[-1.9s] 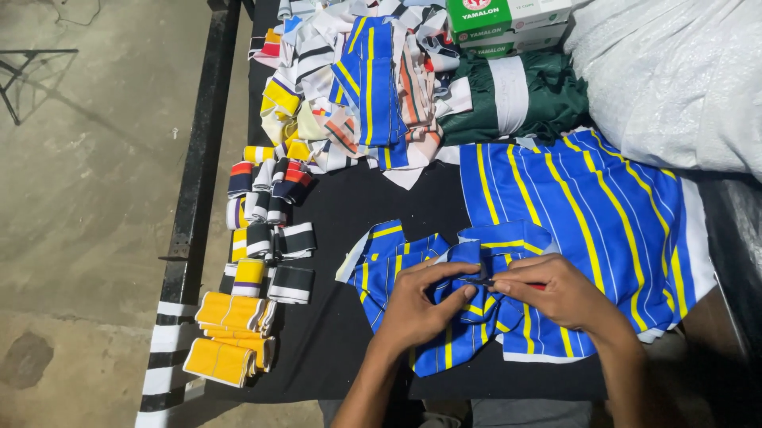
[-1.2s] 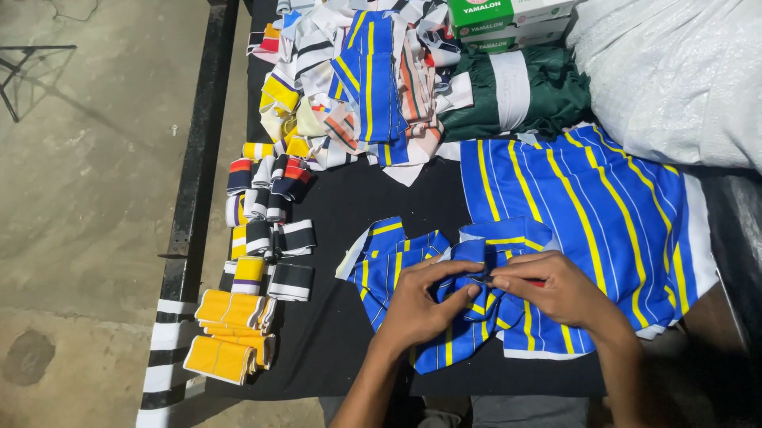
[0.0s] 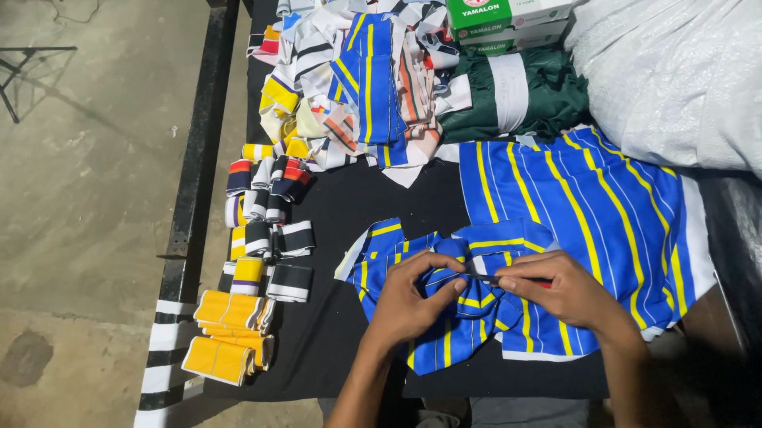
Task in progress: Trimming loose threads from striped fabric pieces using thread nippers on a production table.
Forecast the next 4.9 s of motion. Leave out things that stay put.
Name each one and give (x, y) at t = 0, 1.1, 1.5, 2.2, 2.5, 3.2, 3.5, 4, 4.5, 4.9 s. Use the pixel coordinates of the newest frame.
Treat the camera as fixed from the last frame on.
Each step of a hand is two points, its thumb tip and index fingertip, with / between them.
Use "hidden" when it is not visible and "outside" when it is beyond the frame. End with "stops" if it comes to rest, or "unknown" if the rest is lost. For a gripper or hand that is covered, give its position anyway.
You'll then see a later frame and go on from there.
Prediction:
red and green thread nippers: (508, 281) (505, 285) (505, 285) (534, 264) (547, 256) (540, 253) (533, 260) (524, 260) (524, 267) (509, 283)
left hand: (462, 283)/(463, 267) (470, 293)/(476, 274) (456, 285)/(465, 273) (468, 297)/(470, 258) (456, 279)/(443, 273) (469, 294)/(474, 284) (453, 288)/(477, 302) (474, 295)/(484, 305) (473, 295)/(479, 280) (465, 281)/(470, 255)
right hand: (503, 278)/(482, 279) (496, 282)/(476, 284) (501, 282)/(480, 285) (508, 285)/(521, 281) (521, 279)/(525, 271) (517, 274)/(521, 271) (511, 280)/(516, 277) (504, 274)/(500, 270) (506, 272)/(497, 270) (498, 284)/(481, 276)

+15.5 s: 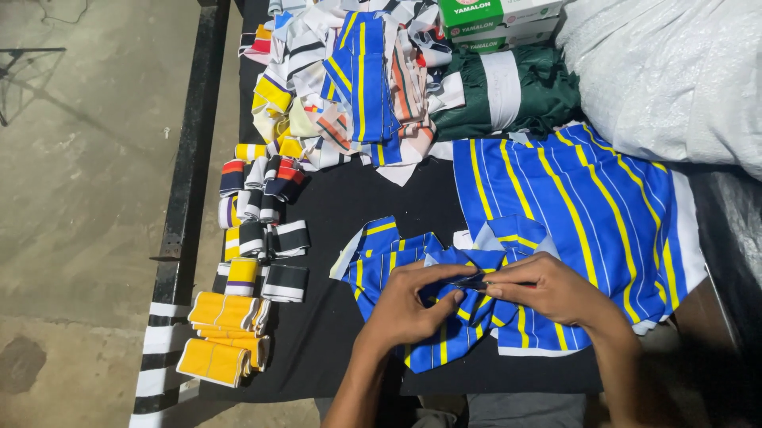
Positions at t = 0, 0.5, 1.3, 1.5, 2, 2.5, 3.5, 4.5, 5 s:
red and green thread nippers: (497, 284) (495, 284) (495, 283) (496, 282) (502, 284) (514, 266) (517, 255) (499, 281) (496, 281)
left hand: (455, 295)/(474, 271) (456, 296)/(474, 271) (458, 296)/(476, 268) (458, 295)/(475, 267) (456, 293)/(471, 261) (465, 303)/(482, 300) (469, 290)/(471, 283) (458, 282)/(465, 261) (464, 284)/(468, 263)
right hand: (496, 288)/(474, 280) (492, 291)/(472, 284) (494, 291)/(473, 283) (496, 290)/(476, 282) (499, 292)/(477, 281) (490, 284)/(498, 275) (499, 266)/(492, 249) (492, 285)/(473, 281) (487, 290)/(475, 273)

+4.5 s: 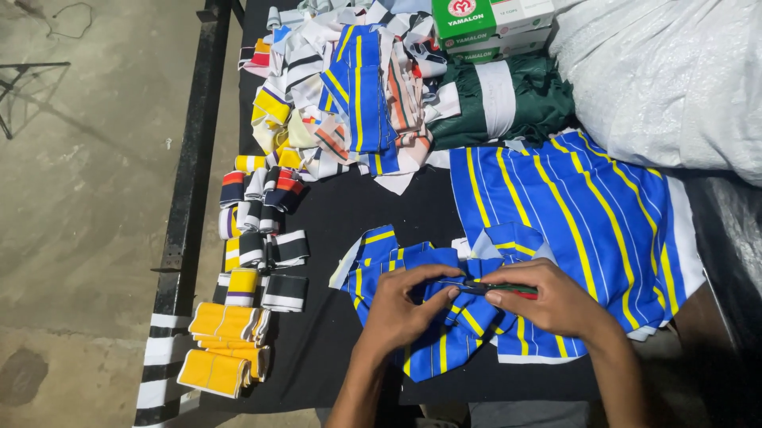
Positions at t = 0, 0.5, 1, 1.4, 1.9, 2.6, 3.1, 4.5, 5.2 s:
left hand: (456, 290)/(463, 269) (462, 292)/(465, 272) (462, 291)/(465, 271) (464, 291)/(467, 270) (467, 294)/(471, 273) (468, 294)/(472, 274) (471, 298)/(475, 275) (475, 303)/(481, 278) (452, 297)/(469, 269)
right hand: (491, 293)/(472, 289) (486, 298)/(474, 281) (488, 296)/(476, 281) (485, 296)/(476, 279) (484, 298)/(474, 279) (485, 300)/(475, 281) (483, 298)/(473, 283) (487, 302)/(478, 284) (501, 307)/(486, 291)

